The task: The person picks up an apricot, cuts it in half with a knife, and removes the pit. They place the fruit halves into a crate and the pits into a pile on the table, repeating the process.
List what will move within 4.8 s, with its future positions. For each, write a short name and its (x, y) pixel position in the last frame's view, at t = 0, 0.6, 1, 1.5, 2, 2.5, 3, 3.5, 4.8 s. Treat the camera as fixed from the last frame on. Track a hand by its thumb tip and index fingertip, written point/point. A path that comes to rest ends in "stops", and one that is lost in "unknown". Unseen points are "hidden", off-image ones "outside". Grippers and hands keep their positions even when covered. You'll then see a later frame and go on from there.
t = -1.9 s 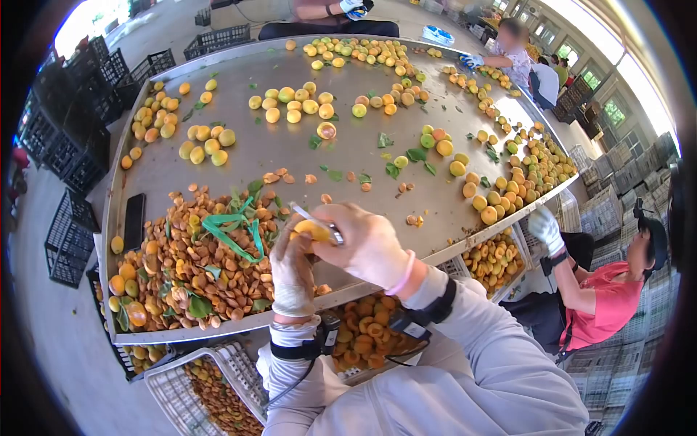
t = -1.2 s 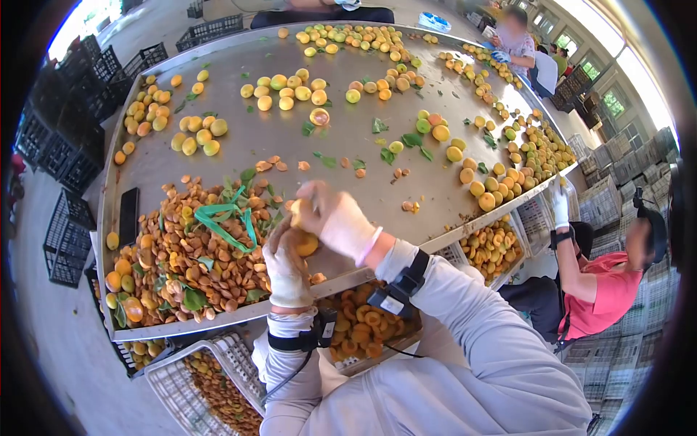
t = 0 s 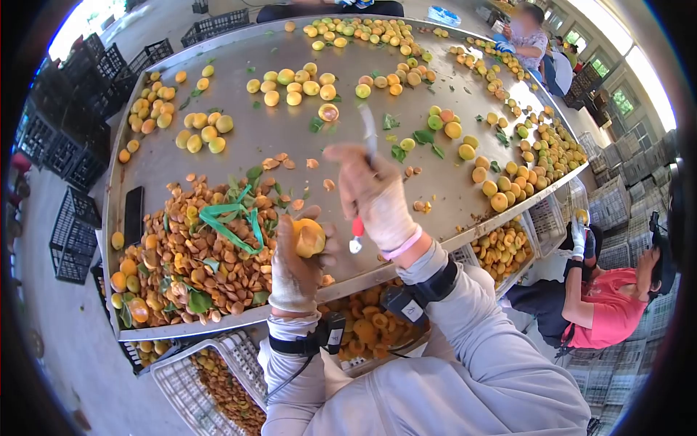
red-handled knife: (368, 163) (331, 157) (301, 157) (320, 171) (339, 184) (356, 196) (330, 246) (352, 214) (238, 124)
orange apricot: (308, 238) (317, 252) (318, 257) (313, 253) (307, 248) (301, 243) (309, 247) (262, 235) hidden
left hand: (279, 219)/(314, 215) (293, 222)/(324, 230) (296, 230)/(317, 229) (300, 239)/(321, 241) (292, 246)/(313, 236) (287, 224)/(302, 225) (290, 228)/(312, 232) (227, 232)/(255, 214) (210, 206)/(220, 193)
right hand: (339, 154)/(322, 162) (303, 162)/(280, 176) (279, 158)/(265, 175) (249, 302)/(250, 294) (250, 270)/(259, 269) (323, 198)/(324, 196) (307, 242)/(302, 226) (321, 212)/(319, 197) (237, 135)/(238, 126)

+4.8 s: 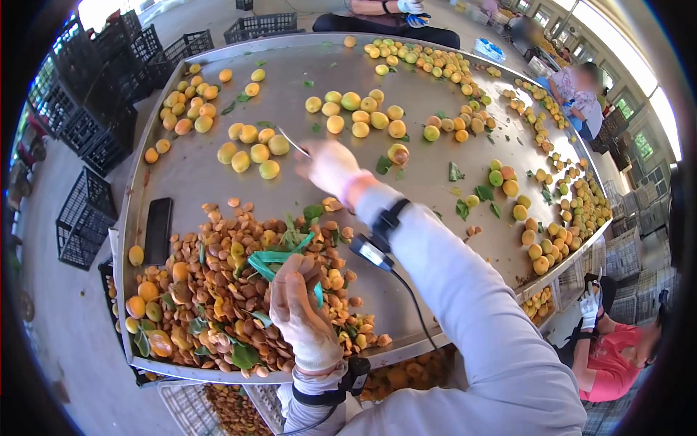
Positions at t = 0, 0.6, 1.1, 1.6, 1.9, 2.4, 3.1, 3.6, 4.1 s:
red-handled knife: (306, 156) (334, 211) (405, 314) (406, 314) (405, 318) (412, 311) (470, 326) (473, 285) (440, 328)
yellow-green apricot: (279, 145) (306, 229) (361, 296) (378, 298) (375, 298) (399, 303) (399, 308) (411, 301) (410, 300)
left hand: (292, 281)/(298, 257) (273, 274)/(279, 250) (352, 314)/(363, 281) (369, 315)/(374, 281) (364, 315)/(372, 282) (410, 320)/(389, 282) (423, 324)/(400, 286) (434, 321)/(406, 283) (409, 319)/(395, 279)
right hand: (304, 169)/(305, 157) (311, 220)/(304, 219) (392, 324)/(389, 323) (397, 326)/(392, 324) (396, 331)/(390, 331) (405, 321)/(401, 313) (456, 337)/(447, 332) (450, 302)/(447, 295) (424, 343)/(425, 341)

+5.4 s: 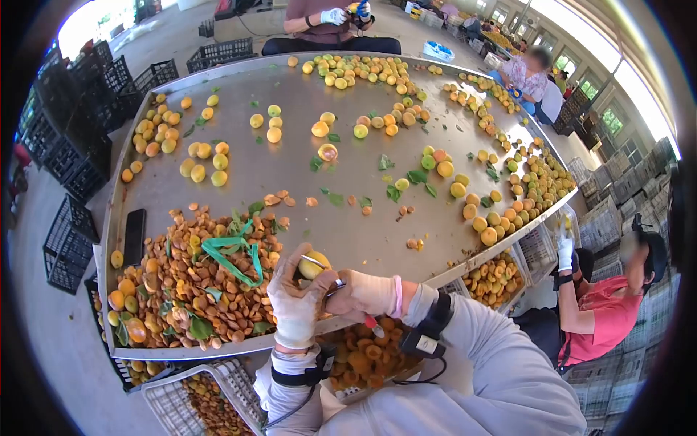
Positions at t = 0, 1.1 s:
left hand: (334, 274)/(310, 248) (292, 260)/(313, 257)
right hand: (334, 308)/(337, 310) (335, 296)/(331, 290)

